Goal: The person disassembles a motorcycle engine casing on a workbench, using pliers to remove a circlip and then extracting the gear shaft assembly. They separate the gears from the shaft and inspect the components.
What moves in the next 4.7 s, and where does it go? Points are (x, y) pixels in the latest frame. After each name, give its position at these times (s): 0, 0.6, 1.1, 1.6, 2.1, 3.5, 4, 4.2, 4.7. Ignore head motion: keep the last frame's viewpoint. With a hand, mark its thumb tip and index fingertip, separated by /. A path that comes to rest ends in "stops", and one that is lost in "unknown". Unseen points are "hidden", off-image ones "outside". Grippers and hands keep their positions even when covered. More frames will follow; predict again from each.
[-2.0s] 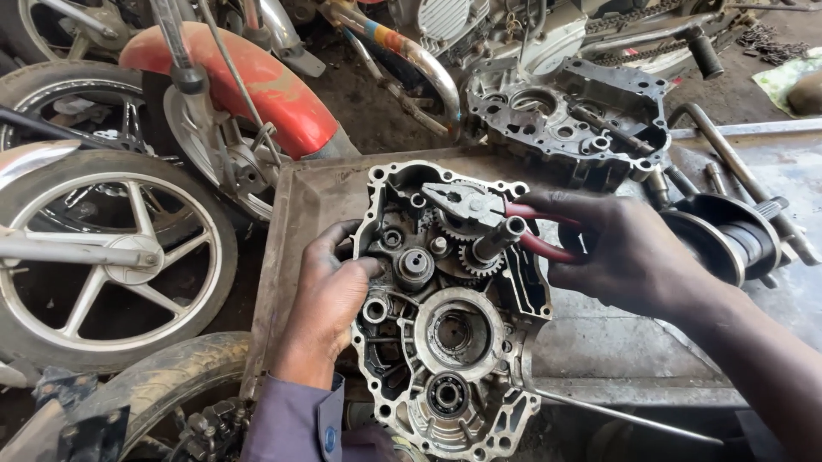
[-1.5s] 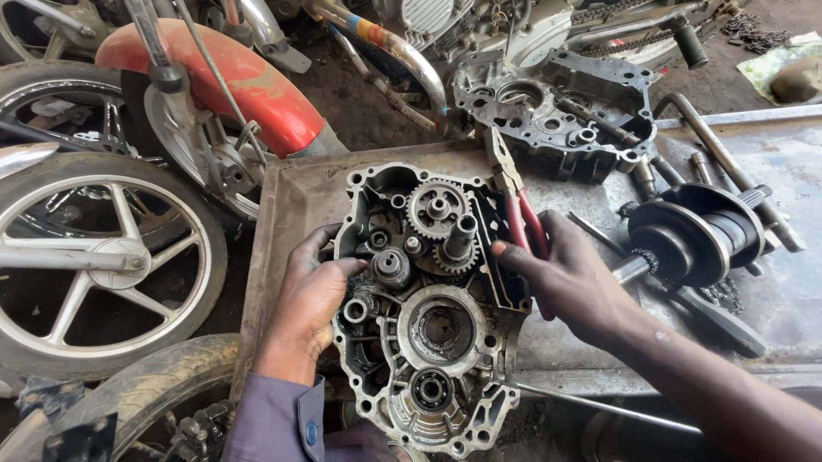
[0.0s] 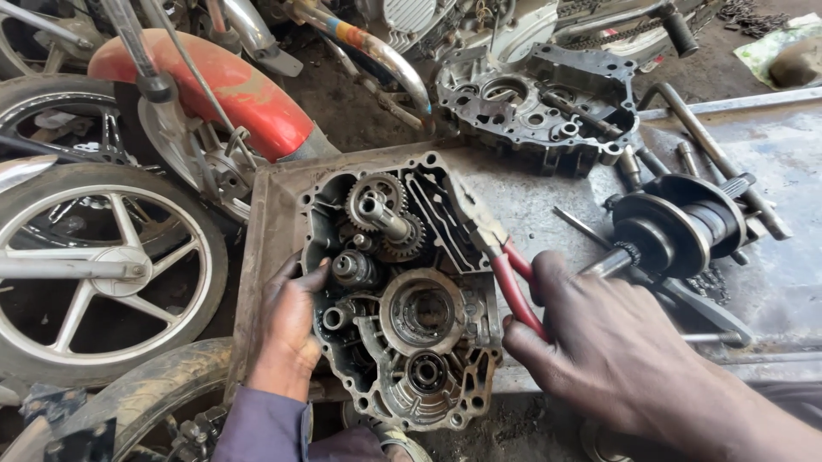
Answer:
red-handled pliers: (495, 250) (499, 165) (497, 111) (585, 121) (573, 99) (525, 148) (449, 233) (435, 241) (415, 229)
open engine casing half with gear shafts: (405, 293) (412, 260) (428, 240) (427, 230) (428, 226) (403, 233) (399, 233) stops
left hand: (327, 273)/(295, 253) (335, 273)/(294, 255) (381, 290)/(333, 282) (254, 196)/(225, 202) (300, 179)/(307, 207) (315, 219)/(318, 223) (308, 214)/(312, 214) (303, 210)/(308, 213) (302, 209)/(305, 208)
right hand: (505, 326)/(555, 314) (538, 227)/(563, 218) (544, 154)/(567, 131) (549, 187)/(571, 193) (535, 163)/(540, 151) (532, 230)/(527, 180) (477, 259)/(484, 247) (480, 274)/(458, 241) (500, 274)/(441, 223)

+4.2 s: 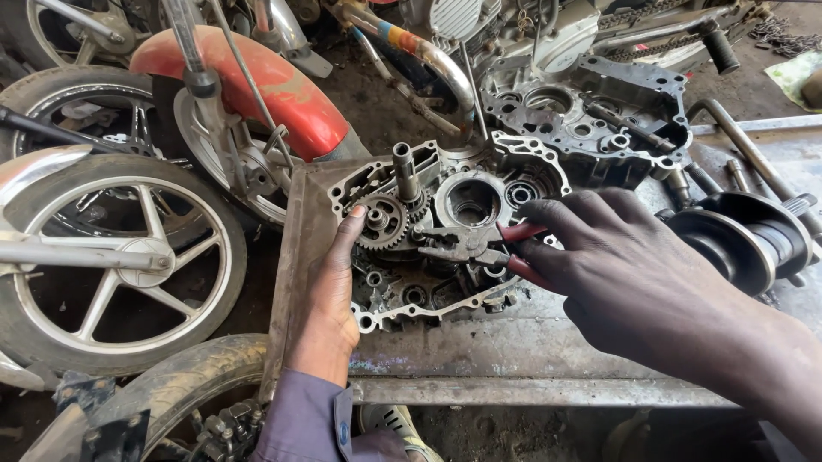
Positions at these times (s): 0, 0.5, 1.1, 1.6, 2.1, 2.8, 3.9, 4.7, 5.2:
red-handled pliers: (488, 245) (468, 232) (471, 238) (459, 229) (470, 231) (483, 230) (492, 216) (469, 231) (470, 220)
short steel rod: (426, 221) (426, 221) (426, 221) (426, 221) (426, 221) (426, 221) (426, 221) (415, 205) (414, 201)
left hand: (363, 209)/(355, 212) (362, 208)/(352, 207) (327, 206)/(332, 198) (341, 211)/(335, 204) (343, 221)/(343, 222) (348, 204)/(350, 209) (350, 210)/(347, 221) (343, 212)/(343, 220) (343, 214)/(344, 222)
right hand: (534, 279)/(510, 246) (554, 281)/(495, 228) (567, 278)/(500, 234) (560, 297)/(493, 228) (569, 268)/(492, 213) (507, 262)/(514, 240) (508, 252)/(526, 256) (492, 262)/(497, 265) (490, 248)/(501, 264)

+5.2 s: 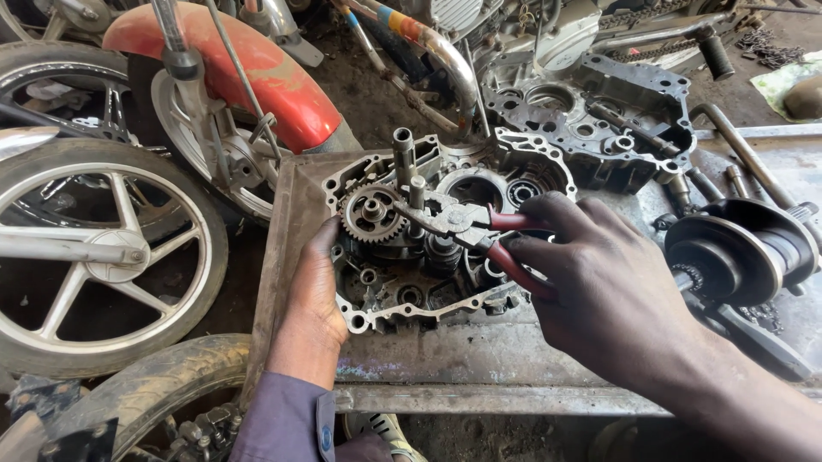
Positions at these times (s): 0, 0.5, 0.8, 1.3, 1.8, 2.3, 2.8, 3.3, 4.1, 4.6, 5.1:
red-handled pliers: (473, 226) (570, 129) (549, 186) (633, 146) (640, 207) (617, 167) (531, 211) stops
short steel rod: (416, 205) (512, 64) (492, 161) (570, 128) (590, 197) (571, 225) hidden hidden hidden hidden hidden
large slotted gear: (374, 213) (374, 213) (374, 213) (374, 213) (374, 213) (374, 213) (380, 224) (379, 229) (372, 228) stops
left hand: (337, 216)/(336, 223) (337, 213)/(335, 221) (330, 214)/(320, 222) (320, 221)/(322, 228) (317, 221)/(339, 219) (315, 235)/(310, 228) (389, 281)/(416, 235) (400, 271)/(381, 218) (384, 270)/(345, 194) (370, 233)/(316, 197) (399, 250)/(372, 189)
right hand: (494, 256)/(504, 272) (594, 210)/(553, 189) (567, 220)/(562, 216) (618, 207)/(618, 190) (657, 247)/(688, 260) (631, 220)/(641, 219) (551, 253)/(549, 247) (554, 258)/(548, 248) (558, 260)/(550, 251) stops

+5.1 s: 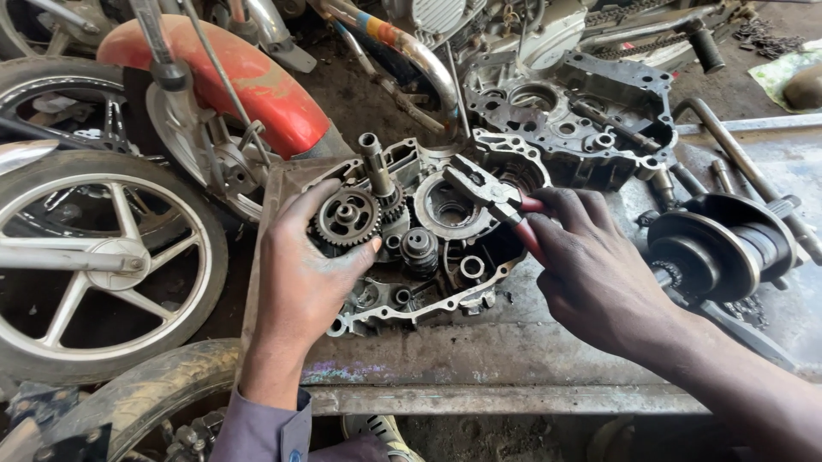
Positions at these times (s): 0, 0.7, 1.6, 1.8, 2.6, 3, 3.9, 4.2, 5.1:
large slotted gear: (347, 216) (346, 216) (347, 217) (345, 217) (361, 209) (357, 206) (348, 219) (348, 218) (323, 227)
left hand: (375, 241)/(347, 181) (379, 241)/(341, 176) (382, 228)/(348, 170) (382, 232)/(351, 172) (390, 205)/(384, 195) (391, 193)/(385, 186) (383, 231)/(360, 148) (385, 229)/(358, 152) (373, 228)/(342, 172)

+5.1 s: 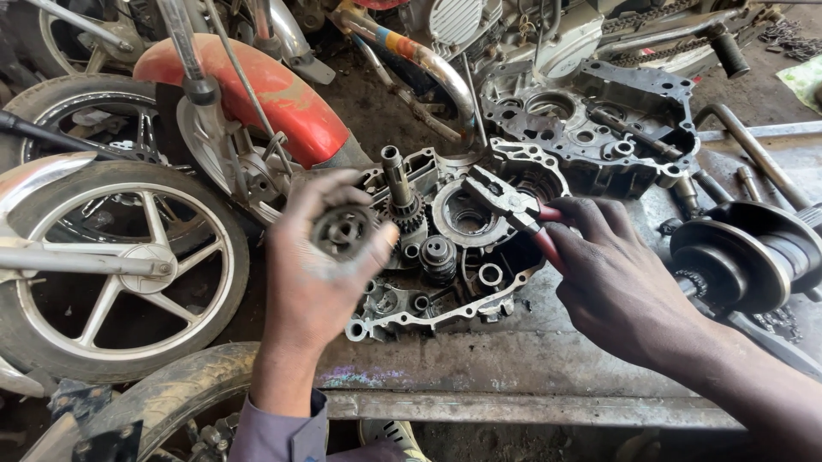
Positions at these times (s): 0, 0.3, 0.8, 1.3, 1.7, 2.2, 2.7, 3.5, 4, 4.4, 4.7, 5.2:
red-handled pliers: (524, 212) (527, 210) (524, 212) (524, 210) (523, 211) (522, 212) (523, 210) (530, 208) (535, 208) (596, 153) (611, 148) (591, 159)
large slotted gear: (345, 232) (387, 254) (387, 255) (399, 297) stops
grooved cylindrical shift drum: (437, 258) (437, 258) (437, 258) (437, 258) (438, 257) (437, 254) (439, 253) (379, 215) (500, 247) (571, 189) (591, 182) (599, 194)
left hand: (393, 233)/(363, 179) (370, 240)/(365, 181) (390, 270)/(363, 215) (439, 286)/(426, 214) (451, 278)/(442, 231) (457, 268)/(428, 255) (450, 278)/(440, 219) (412, 201)/(384, 199) (513, 238)/(491, 227) (477, 214)/(457, 179) (328, 210)/(309, 191) (392, 263)/(341, 199)
right hand: (551, 254)/(549, 247) (550, 253)/(552, 247) (553, 254)/(551, 248) (550, 253)/(550, 248) (549, 252)/(549, 247) (550, 256)/(548, 249) (548, 253)/(550, 247) (554, 250)/(554, 246) (521, 290)/(531, 255) (569, 226)/(587, 203) (580, 215)/(615, 207) (588, 191)/(613, 219)

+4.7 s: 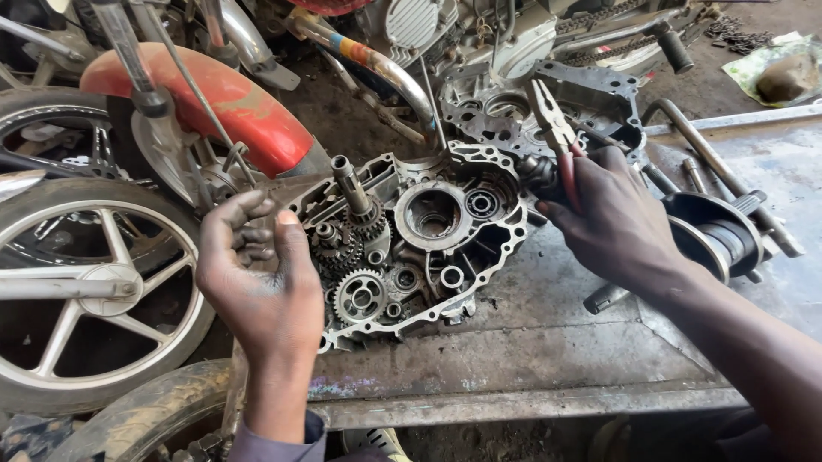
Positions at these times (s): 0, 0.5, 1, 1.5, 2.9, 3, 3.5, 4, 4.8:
red-handled pliers: (563, 141) (546, 152) (510, 155) (476, 195) stops
grooved cylindrical shift drum: (545, 175) (552, 186) (561, 198) (570, 213) stops
small dark gear: (331, 240) (331, 240) (324, 240) (273, 204) (406, 302) stops
left hand: (284, 215)/(263, 196) (357, 264)/(301, 203) (352, 259)/(327, 205) (297, 216)/(266, 181) (367, 262)/(333, 208) (362, 264)/(337, 207) (344, 238)/(331, 204) (359, 173)/(362, 183) (378, 274)/(388, 253)
right hand: (538, 207)/(570, 198) (545, 183)/(570, 209) (513, 213)/(533, 209) (486, 236)/(492, 228) (486, 237)/(489, 229) stops

